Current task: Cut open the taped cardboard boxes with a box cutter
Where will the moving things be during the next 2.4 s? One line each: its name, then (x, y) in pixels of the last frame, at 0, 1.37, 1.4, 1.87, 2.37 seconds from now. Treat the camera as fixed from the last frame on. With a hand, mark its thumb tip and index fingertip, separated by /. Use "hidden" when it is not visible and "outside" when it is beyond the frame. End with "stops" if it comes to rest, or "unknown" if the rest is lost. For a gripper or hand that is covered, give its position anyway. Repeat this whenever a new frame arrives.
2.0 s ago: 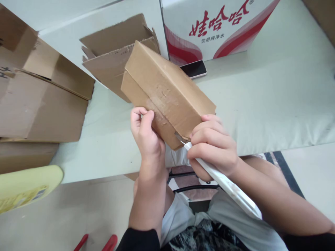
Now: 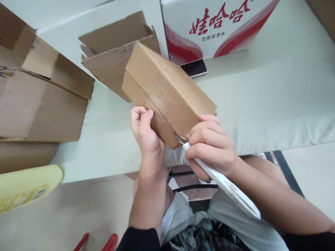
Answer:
small brown cardboard box: (167, 94) (172, 95) (173, 96) (178, 98) (167, 95)
white box cutter: (221, 181) (210, 179) (210, 179) (238, 160) (284, 108)
left hand: (153, 109)/(144, 118) (146, 103)/(147, 113) (148, 102)/(146, 112) (155, 103)/(145, 104) (130, 108)/(139, 109)
right hand: (190, 146)/(191, 159) (185, 148)/(185, 161) (185, 149)/(185, 162) (193, 152)/(199, 159) (265, 79)/(268, 81)

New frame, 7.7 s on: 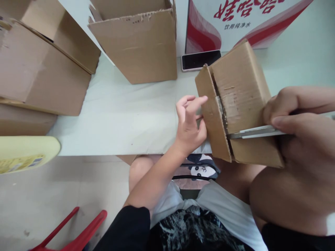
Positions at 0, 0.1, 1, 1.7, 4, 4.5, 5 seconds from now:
small brown cardboard box: (238, 103) (233, 101) (208, 102) (179, 93) (196, 134) (190, 117) (178, 94)
left hand: (202, 117)/(204, 97) (201, 112)/(198, 90) (174, 100)/(172, 95) (154, 96)/(137, 92) unknown
right hand: (264, 121)/(289, 141) (268, 117)/(280, 128) unknown

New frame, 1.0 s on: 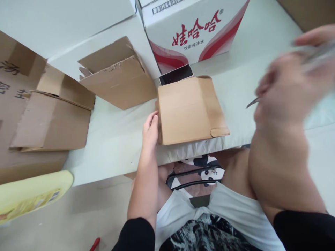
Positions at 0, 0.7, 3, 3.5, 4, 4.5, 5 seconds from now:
small brown cardboard box: (189, 110) (160, 111) (179, 142) (172, 128) (155, 113) (153, 110) (156, 106)
left hand: (158, 116)/(157, 111) (139, 119)/(127, 118) unknown

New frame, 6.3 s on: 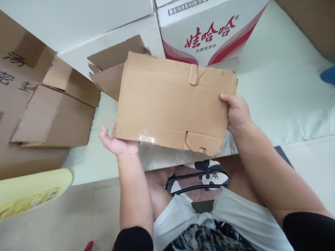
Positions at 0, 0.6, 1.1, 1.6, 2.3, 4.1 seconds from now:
small brown cardboard box: (175, 103) (166, 86) (318, 26) (300, 32) (282, 38) (272, 33)
left hand: (103, 124)/(122, 122) (95, 126)/(114, 127) (109, 122)/(117, 136) (115, 123)/(122, 137) (117, 128)/(122, 137) (139, 117)/(141, 134)
right hand: (217, 96)/(218, 96) (207, 104)/(205, 102) (322, 65)/(318, 61) unknown

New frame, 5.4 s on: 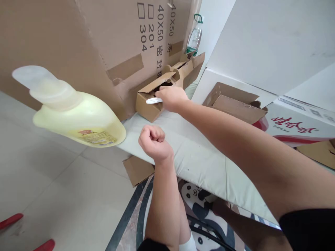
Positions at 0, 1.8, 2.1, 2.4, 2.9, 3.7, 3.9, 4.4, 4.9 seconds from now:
white box cutter: (156, 100) outside outside outside outside outside outside outside outside
taped cardboard box with torn strip: (154, 98) (270, 144) (276, 172) (252, 172) (251, 171) stops
right hand: (155, 95)/(157, 100) (334, 187)/(307, 164) outside/(307, 169) outside/(303, 172) (290, 179)/(292, 180) (286, 173)/(282, 174) (286, 176)/(287, 179) (295, 183)/(300, 188) (296, 183)/(300, 188)

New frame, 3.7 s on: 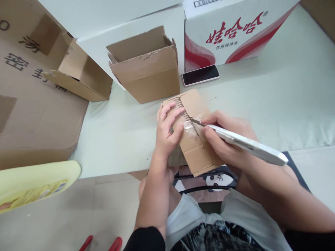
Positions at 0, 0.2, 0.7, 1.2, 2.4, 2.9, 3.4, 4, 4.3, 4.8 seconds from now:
white box cutter: (242, 142) (245, 145) (265, 142) (266, 144) (269, 142) (271, 140) (268, 139) (262, 140) stops
right hand: (204, 128)/(202, 130) (206, 130)/(207, 133) (213, 134)/(216, 139) (213, 134)/(216, 139) (215, 135)/(219, 137) stops

